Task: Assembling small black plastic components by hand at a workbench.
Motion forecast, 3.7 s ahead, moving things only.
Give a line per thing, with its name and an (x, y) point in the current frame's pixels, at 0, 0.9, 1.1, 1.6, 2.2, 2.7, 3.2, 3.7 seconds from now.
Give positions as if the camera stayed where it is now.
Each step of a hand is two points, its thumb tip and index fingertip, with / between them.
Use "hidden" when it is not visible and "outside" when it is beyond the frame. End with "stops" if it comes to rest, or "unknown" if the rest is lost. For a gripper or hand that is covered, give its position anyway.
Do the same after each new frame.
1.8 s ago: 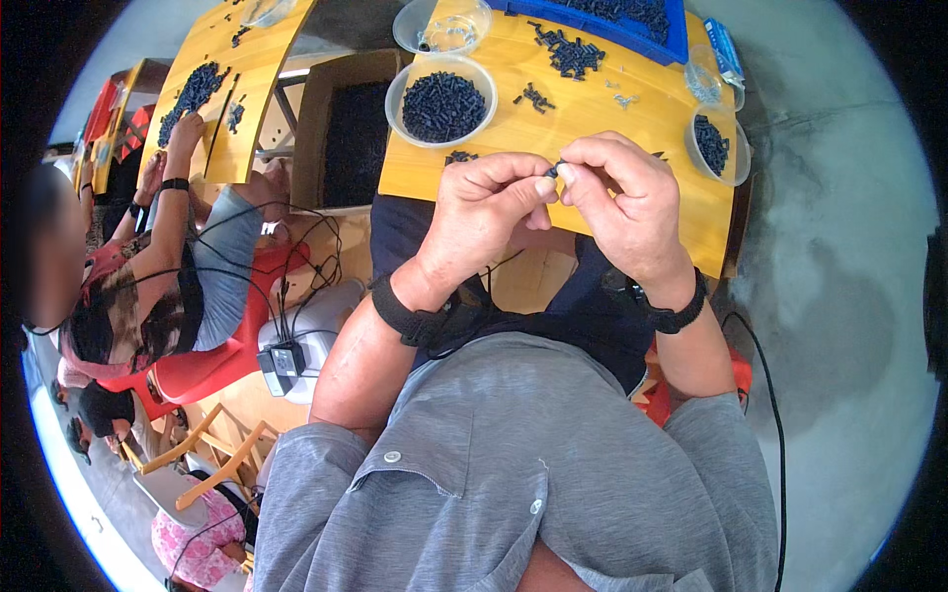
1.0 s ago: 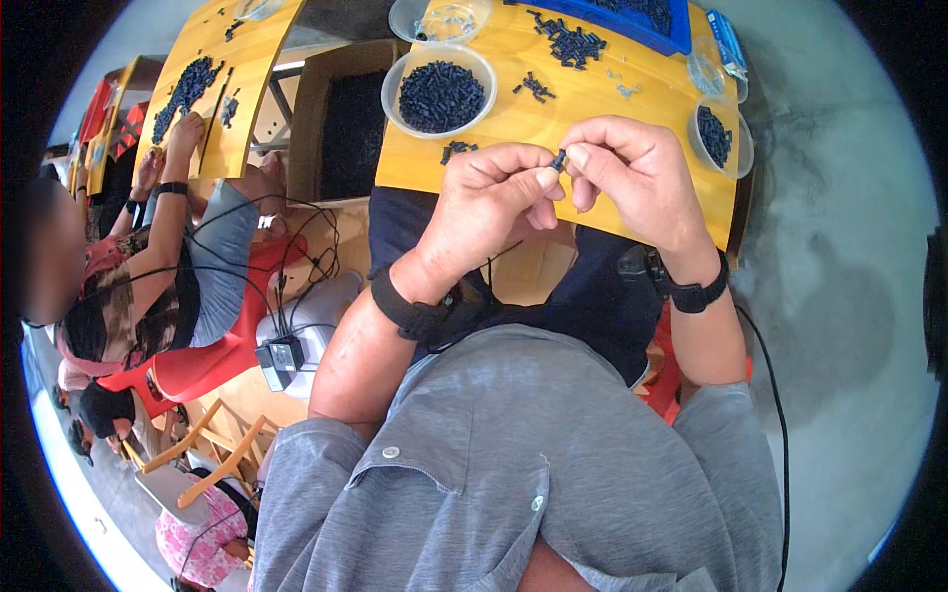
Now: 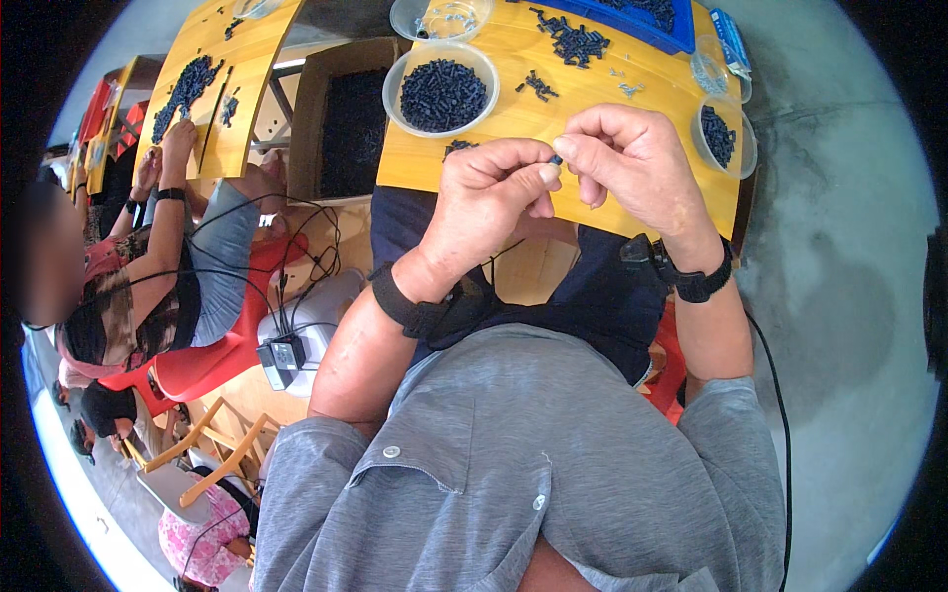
small black plastic component: (555, 160) (565, 164) (570, 170) (572, 168) (570, 162) (565, 166) (574, 156) (581, 140)
left hand: (550, 172)/(558, 164) (560, 171)/(575, 172) (564, 175)/(577, 174) (565, 179)/(576, 173) (565, 182)/(570, 174) (563, 181)/(569, 173) (572, 168)/(580, 161) (574, 159)/(582, 152)
right hand: (563, 140)/(563, 153) (569, 149)/(568, 160) (573, 152)/(572, 163) (575, 146)/(577, 162) (591, 126)/(567, 196) (576, 146)/(573, 162) (585, 133)/(583, 149) (607, 99)/(576, 166)

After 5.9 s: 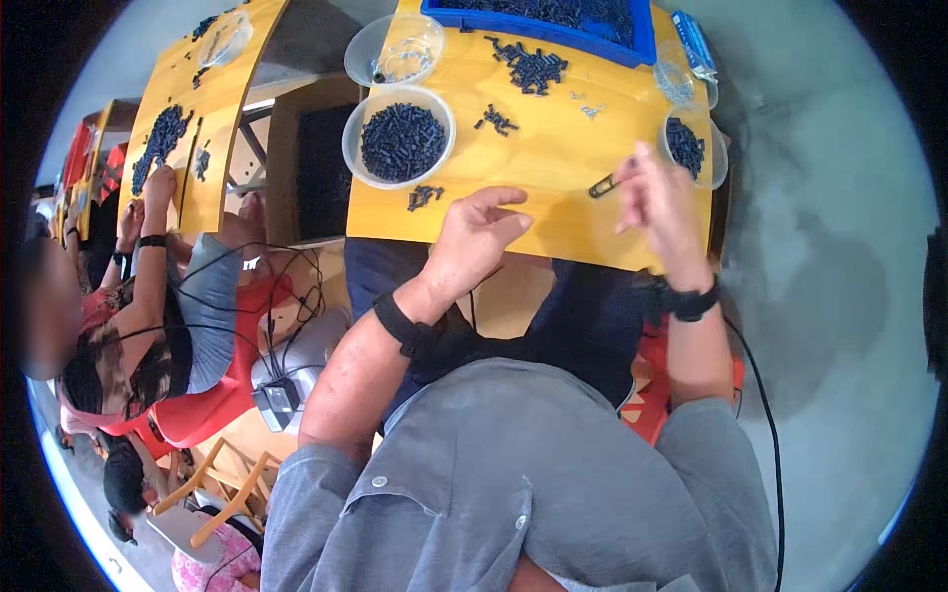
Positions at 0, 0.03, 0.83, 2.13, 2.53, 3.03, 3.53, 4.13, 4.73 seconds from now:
small black plastic component: hidden hidden hidden (518, 191) (512, 200) (516, 226) (504, 228) (502, 184) (525, 209)
left hand: (525, 218)/(525, 200) (520, 219)/(520, 202) (496, 202)/(498, 201) (510, 188)/(514, 197) (511, 202)/(511, 208) (509, 228)/(516, 233) (502, 230)/(506, 234) (495, 192)/(504, 187) (518, 221)/(528, 206)
right hand: (637, 147)/(619, 182) (653, 140)/(637, 174) (544, 93)/(543, 89) (532, 194)/(528, 195) (525, 204)/(520, 199) (557, 112)/(554, 111) (543, 98)/(541, 98) (553, 109)/(547, 114) (552, 201)/(539, 205)

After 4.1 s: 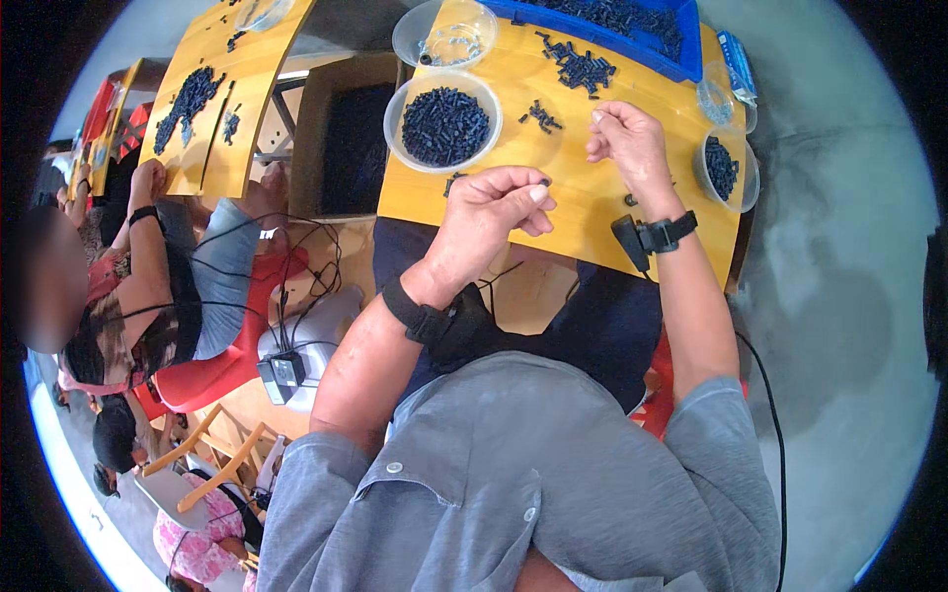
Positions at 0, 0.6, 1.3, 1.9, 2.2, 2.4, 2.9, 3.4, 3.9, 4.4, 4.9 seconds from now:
small black plastic component: (545, 182) (570, 211) (574, 222) (589, 211) (591, 208) (600, 199) (600, 203) (598, 192) (586, 205) (564, 230) (556, 235)
left hand: (538, 189)/(547, 185) (562, 222)/(573, 208) (566, 230)/(575, 214) (586, 216)/(598, 211) (591, 213)/(603, 211) (589, 210)/(605, 201) (590, 211)/(607, 202) (588, 201)/(605, 194) (582, 211)/(594, 204) (559, 238)/(566, 235) (550, 243)/(554, 243)
right hand: (598, 113)/(591, 117) (600, 207)/(586, 208) (595, 219)/(587, 219) (608, 217)/(611, 211) (608, 214)/(610, 203) (613, 213)/(619, 204) (617, 216)/(622, 212) (613, 214)/(616, 206) (609, 212)/(599, 202) (598, 168)/(594, 169) (597, 104)/(600, 101)

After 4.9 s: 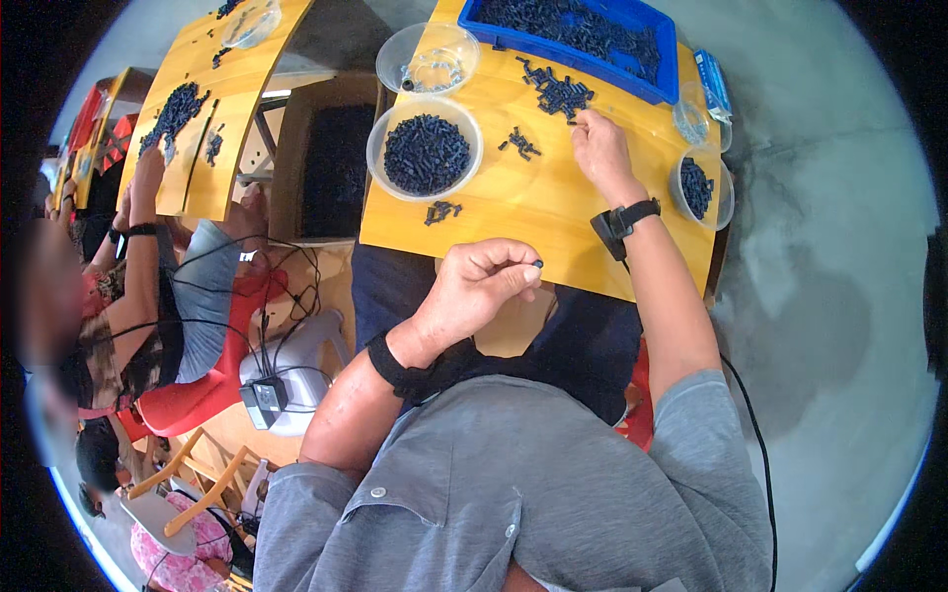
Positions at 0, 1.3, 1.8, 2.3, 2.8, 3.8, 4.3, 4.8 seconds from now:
small black plastic component: (538, 263) (546, 239) (542, 236) (544, 228) (552, 229) (560, 221) (562, 232) (567, 237)
left hand: (532, 271)/(536, 270) (541, 250)/(551, 238) (535, 247)/(546, 235) (538, 241)/(547, 231) (544, 236)/(558, 231) (553, 236)/(557, 230) (555, 245)/(566, 236) (563, 249)/(569, 256)
right hand: (576, 129)/(580, 126) (593, 220)/(571, 218) (578, 221)/(557, 224) (574, 216)/(557, 222) (576, 214)/(560, 217) (588, 189)/(561, 248) (579, 199)/(550, 260) (580, 194)/(571, 271)

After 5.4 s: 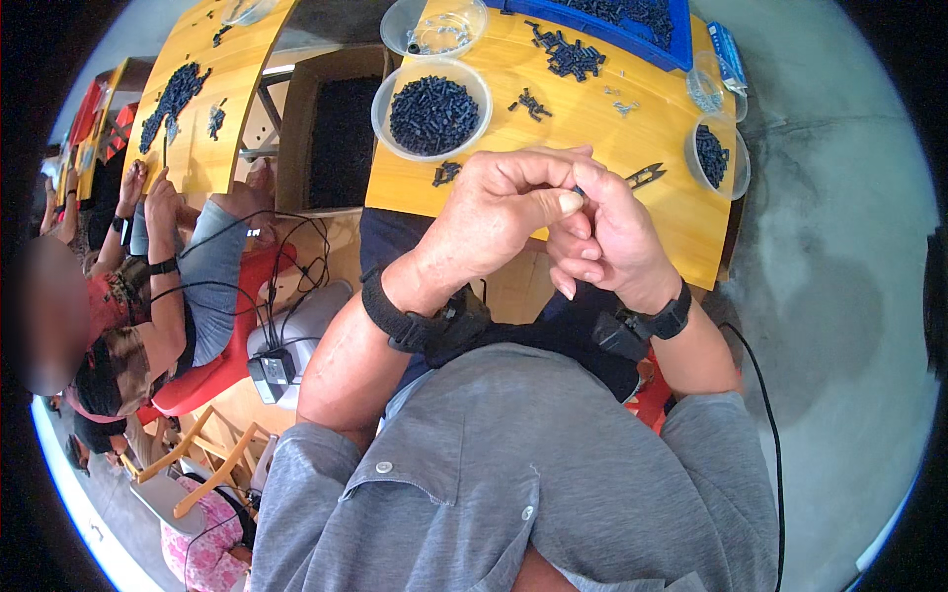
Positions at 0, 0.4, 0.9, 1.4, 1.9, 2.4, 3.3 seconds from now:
left hand: (576, 200)/(590, 202) (568, 210)/(582, 201) (529, 190)/(527, 185) (521, 179)/(521, 184) stops
right hand: (577, 161)/(577, 223) (578, 179)/(542, 199) (712, 140)/(718, 157) (590, 75)/(588, 67) (572, 93)/(575, 86) (580, 102)/(578, 89) (566, 97)/(562, 95)

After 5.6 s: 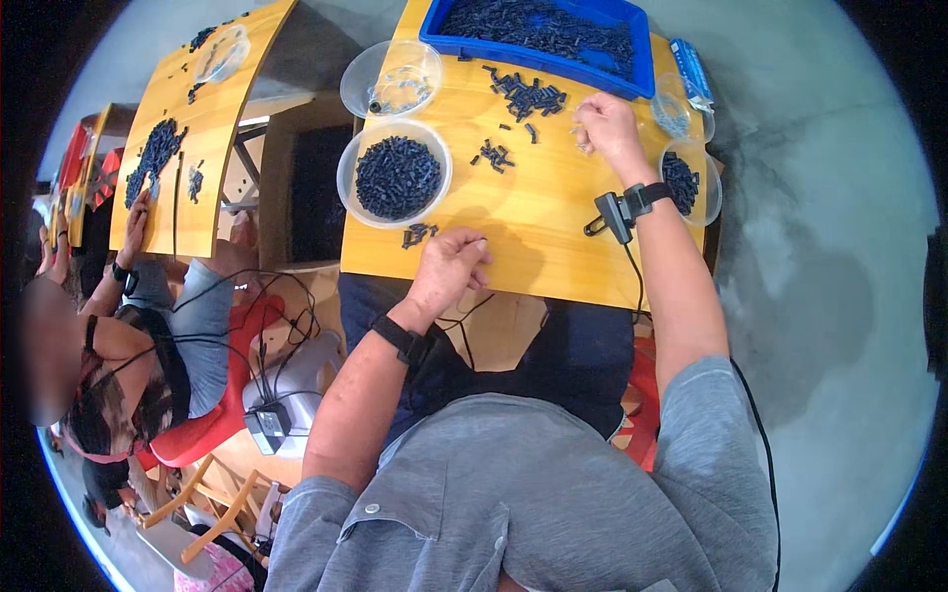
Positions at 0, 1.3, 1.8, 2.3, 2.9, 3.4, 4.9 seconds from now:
small black plastic component: (483, 240) (513, 267) (512, 272) (516, 275) (519, 271) (513, 271) (515, 263)
tiny metal clip: hidden (551, 222) (522, 266) (516, 271) hidden hidden hidden
left hand: (483, 244)/(487, 247) (506, 277)/(517, 272) (507, 287)/(519, 277) (511, 286)/(519, 278) (513, 281)/(521, 273) (513, 281)/(522, 273) (513, 268)/(522, 269)
right hand: (578, 113)/(580, 119) (568, 217)/(554, 225) (535, 258)/(524, 267) (529, 270)/(522, 269) (529, 264)/(522, 260) (523, 266)/(523, 265) (527, 272)/(529, 270)

